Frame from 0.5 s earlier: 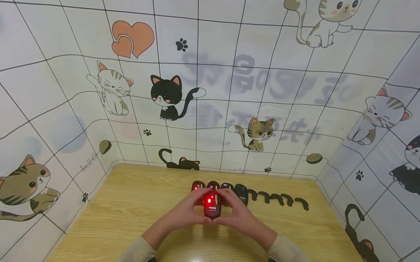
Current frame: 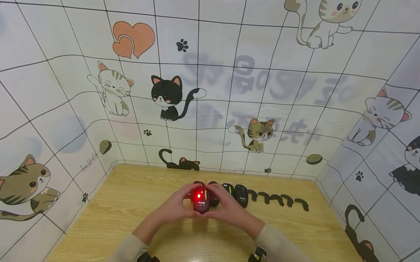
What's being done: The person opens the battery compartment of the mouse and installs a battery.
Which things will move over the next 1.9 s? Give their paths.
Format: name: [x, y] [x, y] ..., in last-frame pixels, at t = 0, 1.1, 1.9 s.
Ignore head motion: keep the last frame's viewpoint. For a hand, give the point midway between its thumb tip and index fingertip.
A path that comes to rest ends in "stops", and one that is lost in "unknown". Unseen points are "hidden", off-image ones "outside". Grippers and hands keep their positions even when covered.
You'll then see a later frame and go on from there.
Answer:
red wireless mouse: [201, 199] [182, 188] [178, 188]
left hand: [204, 199] [184, 189] [181, 189]
right hand: [204, 201] [184, 189] [180, 191]

